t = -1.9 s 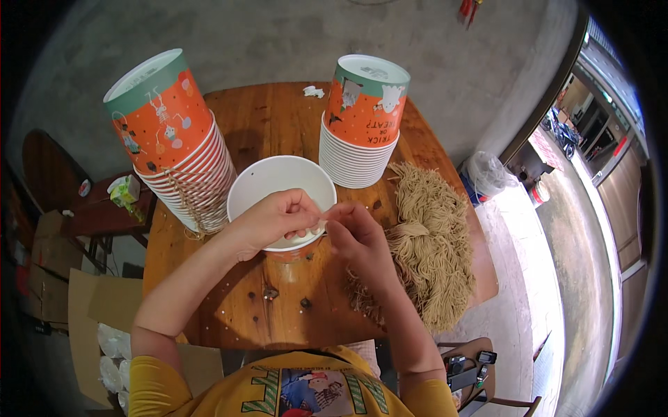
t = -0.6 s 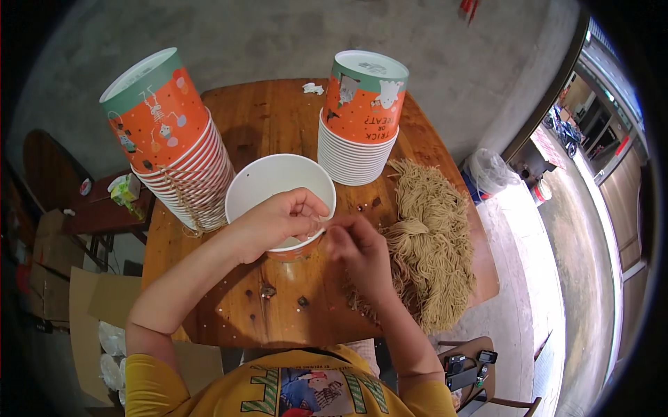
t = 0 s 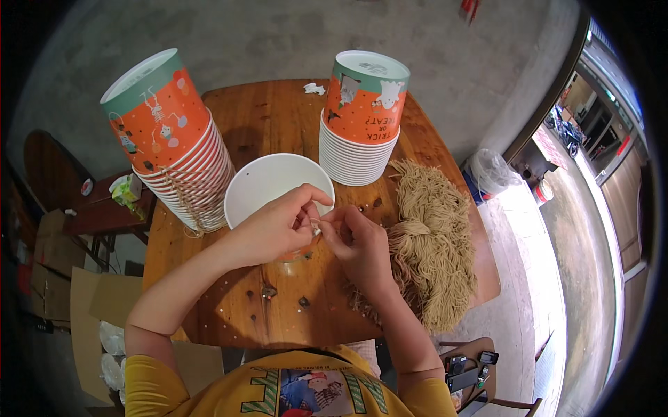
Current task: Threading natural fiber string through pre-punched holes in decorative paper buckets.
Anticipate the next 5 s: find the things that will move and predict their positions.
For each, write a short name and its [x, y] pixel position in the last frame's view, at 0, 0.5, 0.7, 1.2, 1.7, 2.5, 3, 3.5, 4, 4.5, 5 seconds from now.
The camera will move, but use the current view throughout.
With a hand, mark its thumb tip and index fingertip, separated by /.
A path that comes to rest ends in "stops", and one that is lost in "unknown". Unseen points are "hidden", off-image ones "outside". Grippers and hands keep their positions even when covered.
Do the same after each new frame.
orange paper bucket with white interior: [279, 202] [279, 202] [279, 202] [279, 202] [279, 202] [279, 202] [279, 202] [279, 202] [279, 202] [287, 206] [299, 200]
single strand of natural fiber string: [317, 221] [313, 224] [313, 222] [316, 226] [324, 224] [327, 227] [323, 231] [318, 239] [313, 253] [309, 273] [289, 279]
left hand: [309, 229]/[325, 207] [306, 226]/[309, 219] [306, 225]/[304, 218] [311, 225]/[309, 217] [314, 225]/[322, 205] [316, 227]/[322, 206] [312, 227]/[320, 213] [310, 225]/[310, 222] [301, 248]/[304, 237] [303, 262]/[313, 267] [281, 235]/[286, 244]
right hand: [323, 228]/[334, 224] [319, 228]/[327, 226] [317, 228]/[327, 226] [322, 231]/[329, 228] [329, 230]/[336, 220] [336, 230]/[334, 231] [329, 232]/[334, 234] [318, 248]/[323, 251] [317, 262]/[317, 265] [310, 291]/[311, 292] [292, 296]/[298, 294]

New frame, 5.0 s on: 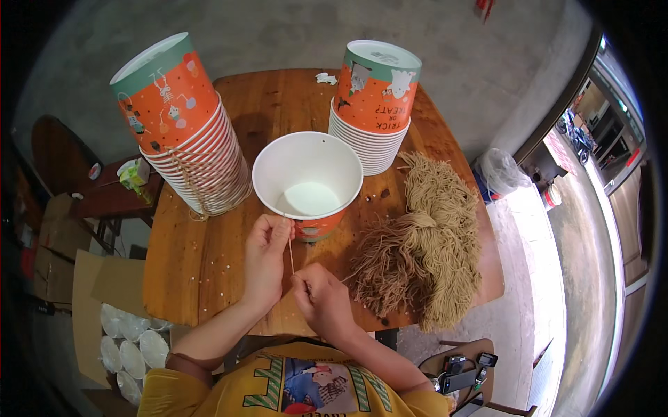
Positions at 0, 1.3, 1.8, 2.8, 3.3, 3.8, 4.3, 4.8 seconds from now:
orange paper bucket with white interior: [307, 186] [288, 204] [289, 205] [303, 200] [308, 200] [299, 202] [301, 205] [309, 206]
single strand of natural fiber string: [292, 265] [313, 218] [348, 203] [345, 195] [344, 195] [340, 194] stops
left hand: [287, 220]/[292, 229] [243, 198]/[238, 198] [345, 285]/[340, 270] [306, 252]/[308, 235] [307, 248]/[310, 232] [312, 233]/[308, 232] [314, 237]/[311, 241] [302, 215]/[298, 214]
right hand: [295, 283]/[301, 281] [379, 201]/[363, 204] [389, 205]/[374, 203] [339, 251]/[348, 254] [329, 247]/[340, 245] [330, 241]/[336, 239] [328, 243]/[334, 240] [345, 227]/[347, 218]

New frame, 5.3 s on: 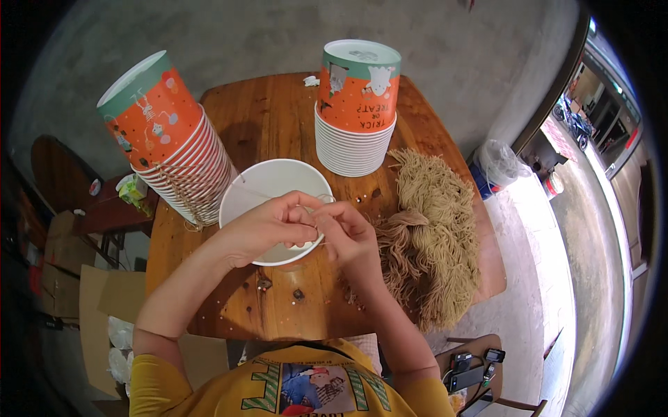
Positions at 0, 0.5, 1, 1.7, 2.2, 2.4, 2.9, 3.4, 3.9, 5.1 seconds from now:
single strand of natural fiber string: [314, 212] [332, 217] [330, 205] [342, 225] [338, 232] [332, 234] [335, 233] [331, 233] [329, 237] [336, 230]
left hand: [316, 229]/[319, 223] [324, 218]/[318, 225] [336, 235]/[334, 239] [336, 228]/[335, 235] [334, 230]/[339, 234] [329, 233]/[339, 227] [329, 235]/[336, 222] [323, 238]/[322, 231] [321, 237]/[321, 231] [329, 234]/[327, 224]
right hand: [321, 217]/[316, 220] [342, 243]/[344, 235] [354, 226]/[352, 217] [341, 247]/[350, 241] [327, 250]/[331, 247] [331, 251]/[332, 242] [340, 241]/[349, 235] [333, 243]/[345, 239] [332, 247]/[342, 241] [335, 240]/[344, 236]

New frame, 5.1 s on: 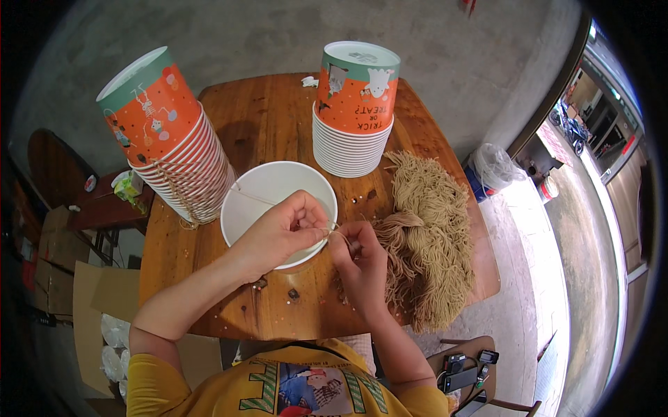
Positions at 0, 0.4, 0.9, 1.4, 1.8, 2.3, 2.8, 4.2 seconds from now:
orange paper bucket with white interior: [279, 214] [279, 214] [279, 214] [279, 214] [279, 214] [279, 214] [298, 201] [322, 197]
single strand of natural fiber string: [331, 229] [330, 227] [331, 229] [331, 224] [331, 223] [305, 230] [314, 250] [343, 210]
left hand: [324, 233]/[322, 223] [324, 232]/[321, 219] [318, 236]/[318, 229] [304, 240]/[307, 237] [301, 248]/[300, 243] [275, 264]/[273, 250] [291, 271]/[296, 269] [270, 246]/[272, 237]
right hand: [330, 240]/[338, 236] [333, 242]/[339, 230] [334, 238]/[340, 232] [333, 245]/[340, 236] [333, 248]/[339, 234] [322, 280]/[327, 273] [301, 294]/[302, 281] [332, 252]/[328, 234]

